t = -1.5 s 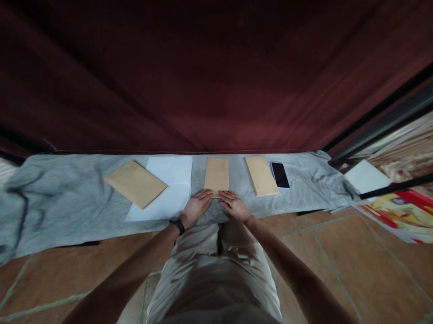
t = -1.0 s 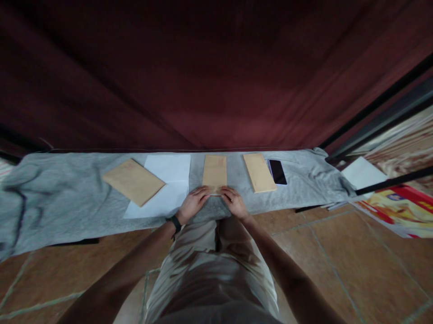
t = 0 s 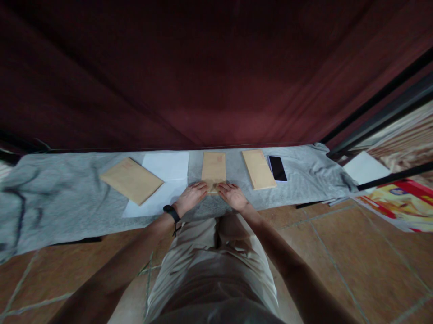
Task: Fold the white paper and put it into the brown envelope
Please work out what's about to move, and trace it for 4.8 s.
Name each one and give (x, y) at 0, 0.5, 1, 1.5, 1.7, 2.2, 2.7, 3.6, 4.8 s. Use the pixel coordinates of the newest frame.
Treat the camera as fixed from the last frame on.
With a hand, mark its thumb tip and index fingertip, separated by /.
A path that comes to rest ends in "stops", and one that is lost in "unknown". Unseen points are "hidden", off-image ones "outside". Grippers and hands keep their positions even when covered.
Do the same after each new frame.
brown paper envelope: (214, 172) (214, 172) (214, 170) (214, 170) (214, 172) (214, 170) (223, 167) (221, 176) (221, 177)
left hand: (207, 193)/(210, 192) (207, 193)/(210, 191) (206, 192)/(210, 191) (206, 192)/(211, 190) (205, 191)/(210, 187) (204, 187)/(204, 176) (221, 179)/(218, 173) (211, 194)/(211, 187) (228, 173)/(231, 164)
right hand: (219, 193)/(215, 189) (220, 197)/(216, 190) (221, 192)/(216, 190) (216, 198)/(211, 191) (210, 204)/(207, 194) (210, 202)/(207, 191) (225, 185)/(223, 187) (227, 205)/(221, 197) (229, 206)/(224, 197)

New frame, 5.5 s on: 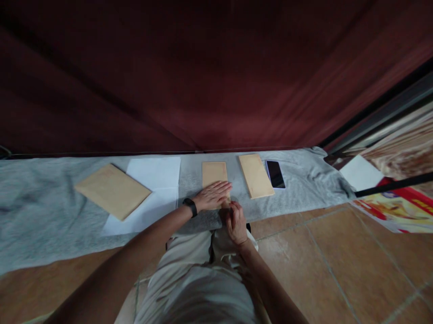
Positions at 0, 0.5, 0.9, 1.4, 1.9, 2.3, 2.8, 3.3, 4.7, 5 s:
left hand: (225, 199)/(232, 191) (227, 218)/(235, 204) (227, 221)/(233, 210) (225, 222)/(232, 210) (225, 224)/(230, 210) (221, 229)/(223, 214) (222, 230)/(226, 211) stops
right hand: (230, 215)/(228, 203) (229, 215)/(227, 203) (229, 215)/(225, 205) (227, 216)/(223, 205) (226, 216)/(221, 206) (214, 205)/(212, 194) (218, 190)/(218, 180) (216, 178)/(220, 168) (212, 180)/(216, 170) (215, 182)/(219, 171)

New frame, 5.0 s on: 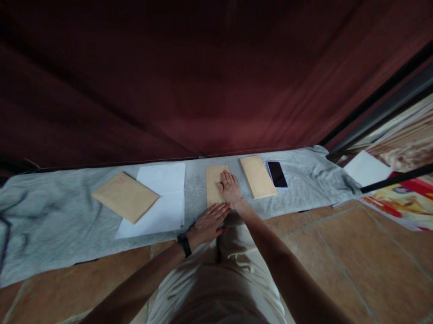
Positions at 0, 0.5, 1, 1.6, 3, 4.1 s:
brown paper envelope: (219, 186) (219, 186) (219, 186) (219, 186) (207, 177) (216, 186)
left hand: (227, 229)/(231, 210) (227, 229)/(231, 212) (228, 229)/(230, 213) (223, 226)/(227, 213) (214, 195)/(212, 196) (220, 222)/(223, 208)
right hand: (218, 184)/(222, 174) (226, 196)/(224, 188) (228, 209)/(224, 201) (232, 221)/(227, 210) (228, 199)/(225, 201) (221, 219)/(216, 209)

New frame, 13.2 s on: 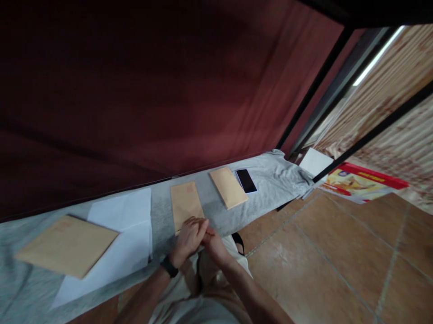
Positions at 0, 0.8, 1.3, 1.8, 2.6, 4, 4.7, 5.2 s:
brown paper envelope: (187, 206) (187, 206) (187, 206) (187, 206) (187, 206) (198, 204) (195, 205) (193, 205)
left hand: (209, 221)/(210, 229) (186, 232)/(190, 224) (190, 246)/(191, 229) (185, 245)/(185, 233) (183, 229)/(178, 229) (196, 226)/(191, 223) (191, 226)/(184, 220) (198, 219)/(201, 209)

